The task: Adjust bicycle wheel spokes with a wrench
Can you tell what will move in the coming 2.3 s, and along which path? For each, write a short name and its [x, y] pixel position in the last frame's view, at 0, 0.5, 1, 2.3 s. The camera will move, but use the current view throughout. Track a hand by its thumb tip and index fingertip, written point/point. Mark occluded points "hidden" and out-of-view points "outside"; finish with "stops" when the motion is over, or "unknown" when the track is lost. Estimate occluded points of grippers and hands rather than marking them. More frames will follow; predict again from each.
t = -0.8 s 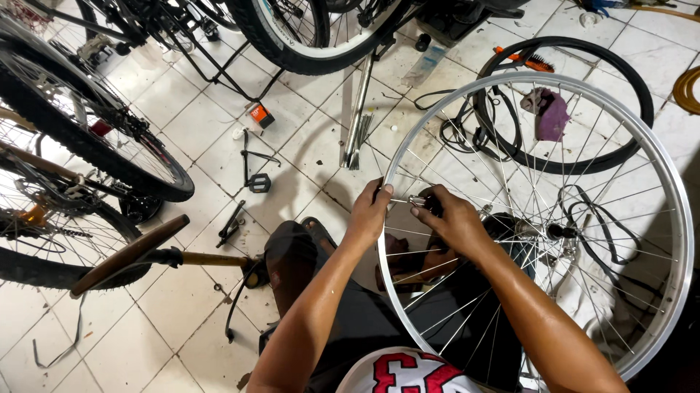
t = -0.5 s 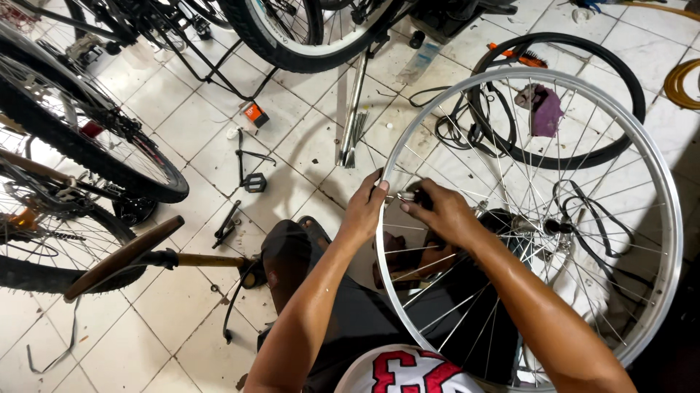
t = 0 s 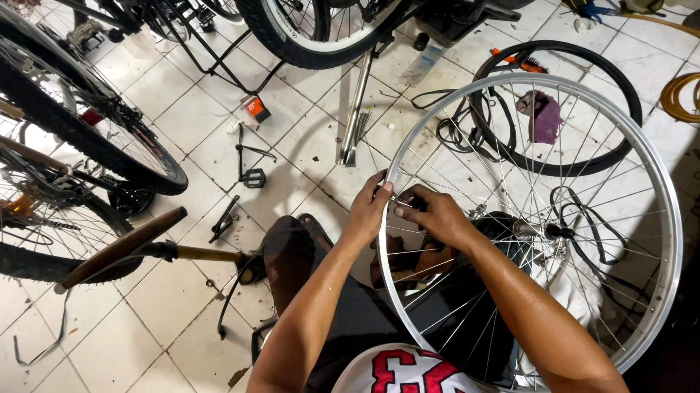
right hand: [399, 212]/[404, 200] [407, 210]/[407, 199] [408, 203]/[408, 202] [416, 216]/[421, 194]

